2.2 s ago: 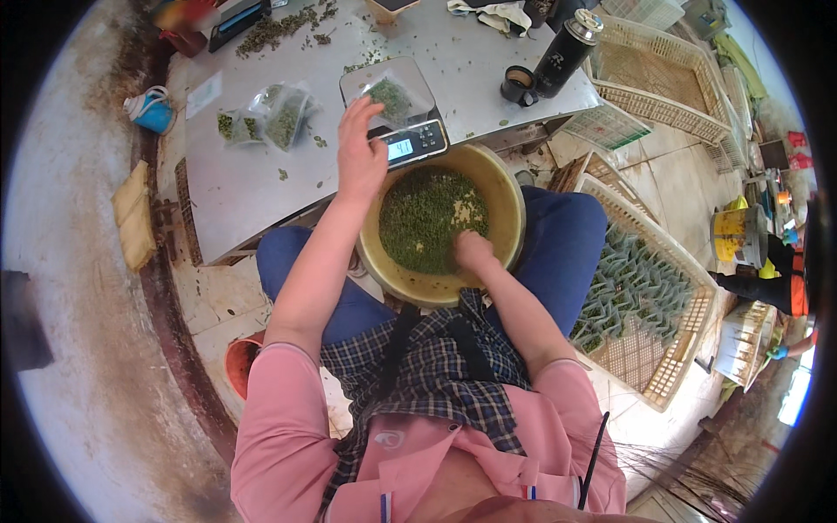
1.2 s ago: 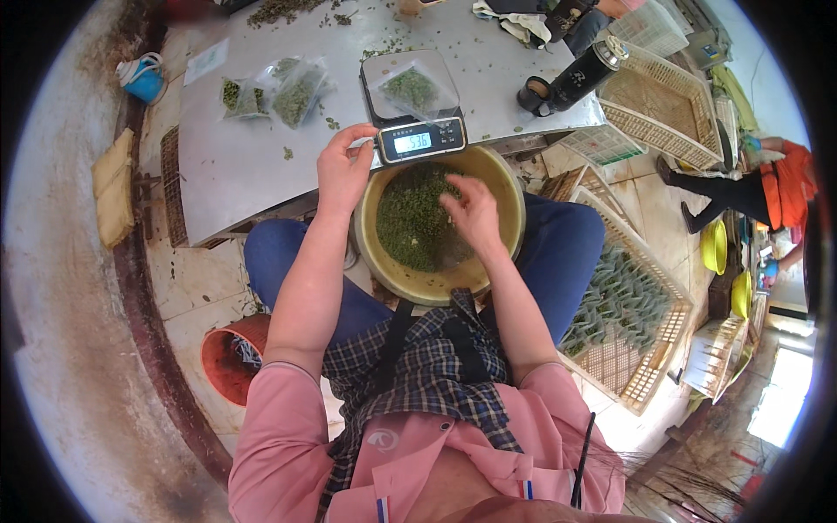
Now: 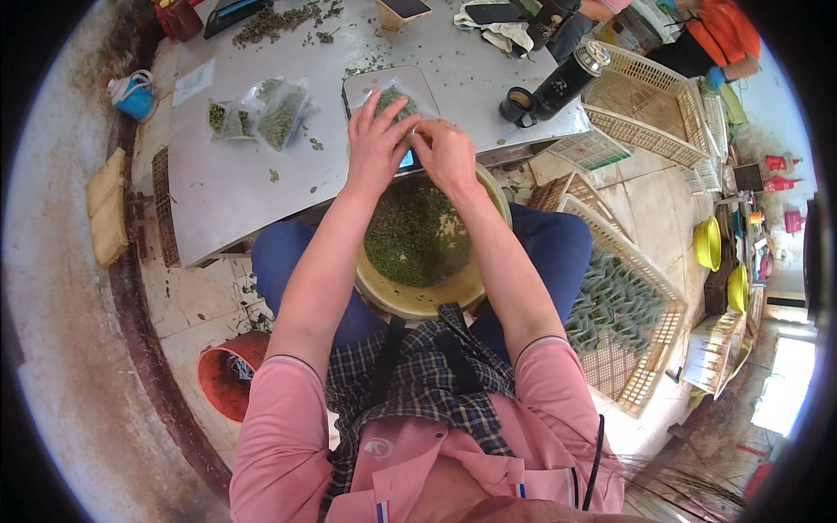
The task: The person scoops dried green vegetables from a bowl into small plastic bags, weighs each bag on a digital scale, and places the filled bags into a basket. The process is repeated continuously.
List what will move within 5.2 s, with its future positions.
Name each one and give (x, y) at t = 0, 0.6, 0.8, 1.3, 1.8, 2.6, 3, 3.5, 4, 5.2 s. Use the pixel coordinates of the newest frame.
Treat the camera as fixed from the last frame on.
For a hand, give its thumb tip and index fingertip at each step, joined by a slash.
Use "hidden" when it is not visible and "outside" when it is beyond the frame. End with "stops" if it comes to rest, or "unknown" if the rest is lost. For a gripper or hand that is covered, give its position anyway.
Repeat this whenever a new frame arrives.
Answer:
small clear bag of green vegetables: (396, 106) (396, 107) (394, 111) (395, 112) (415, 158) (478, 241) (624, 327) (597, 337) hidden hidden
small clear bag of green vegetables: (218, 118) (218, 118) (218, 118) (218, 118) (218, 118) (218, 118) (218, 118) (217, 118) (215, 118) (380, 104)
left hand: (404, 140)/(414, 119) (396, 146)/(412, 110) (365, 152)/(367, 112) (345, 144)/(332, 113) (419, 181)/(411, 150) (454, 243)/(449, 213) (458, 243)/(470, 217) (404, 238)/(409, 221) (234, 123)/(215, 117) (401, 144)/(407, 121)
right hand: (417, 136)/(419, 132) (449, 209)/(450, 202) (454, 221)/(457, 207) (426, 152)/(423, 145) (438, 157)/(413, 116) (510, 254)/(569, 206) (615, 340)/(620, 337) (594, 330)/(588, 335) (627, 322)/(634, 324) (449, 242)/(449, 230)

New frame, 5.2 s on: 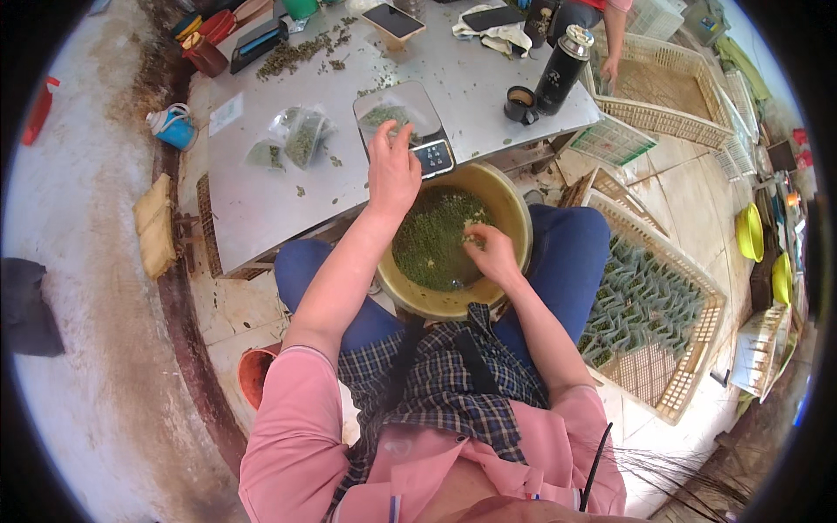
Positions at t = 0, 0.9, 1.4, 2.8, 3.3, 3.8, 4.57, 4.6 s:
small clear bag of green vegetables: (383, 120) (388, 121) (385, 120) (522, 294) (651, 352) hidden hidden hidden
small clear bag of green vegetables: (268, 156) (268, 156) (268, 156) (268, 156) (268, 156) (268, 156) (284, 148) (292, 141)
left hand: (407, 154)/(409, 132) (354, 169)/(358, 162) (368, 169)/(362, 152) (512, 300)/(529, 243) (439, 242)/(444, 226) (317, 168)/(303, 154) (264, 147)/(270, 133) (274, 141)/(281, 126)
right hand: (468, 244)/(467, 233) (434, 236)/(437, 236) (420, 153)/(417, 137) (535, 301)/(545, 290) (649, 352)/(647, 358) (649, 338)/(647, 349) (545, 234)/(544, 226) (528, 232)/(526, 224)

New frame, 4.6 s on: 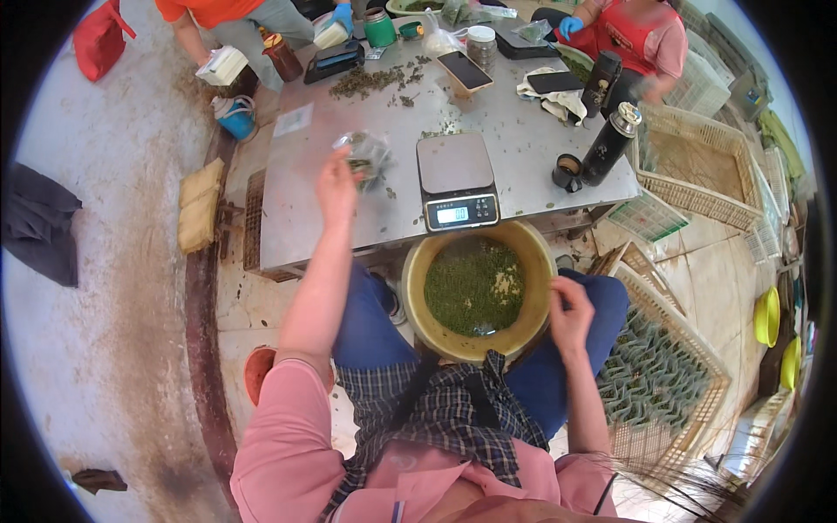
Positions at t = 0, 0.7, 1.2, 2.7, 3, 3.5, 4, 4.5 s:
small clear bag of green vegetables: (356, 165) (441, 168) (441, 168) (449, 170) (452, 167) (450, 166) (440, 168) (440, 171)
left hand: (340, 161)/(348, 149) (435, 242)/(439, 233) (432, 238)/(437, 231) (449, 197)/(461, 172) (457, 196)/(471, 179) (453, 195)/(464, 171) (400, 200)/(395, 180) (405, 197)/(401, 178)
right hand: (554, 292)/(554, 284) (468, 316)/(479, 311) (475, 289)/(474, 287) (477, 190)/(479, 185) (471, 192)/(475, 191) (496, 238)/(495, 242) (502, 252)/(505, 240) (474, 212)/(471, 200)

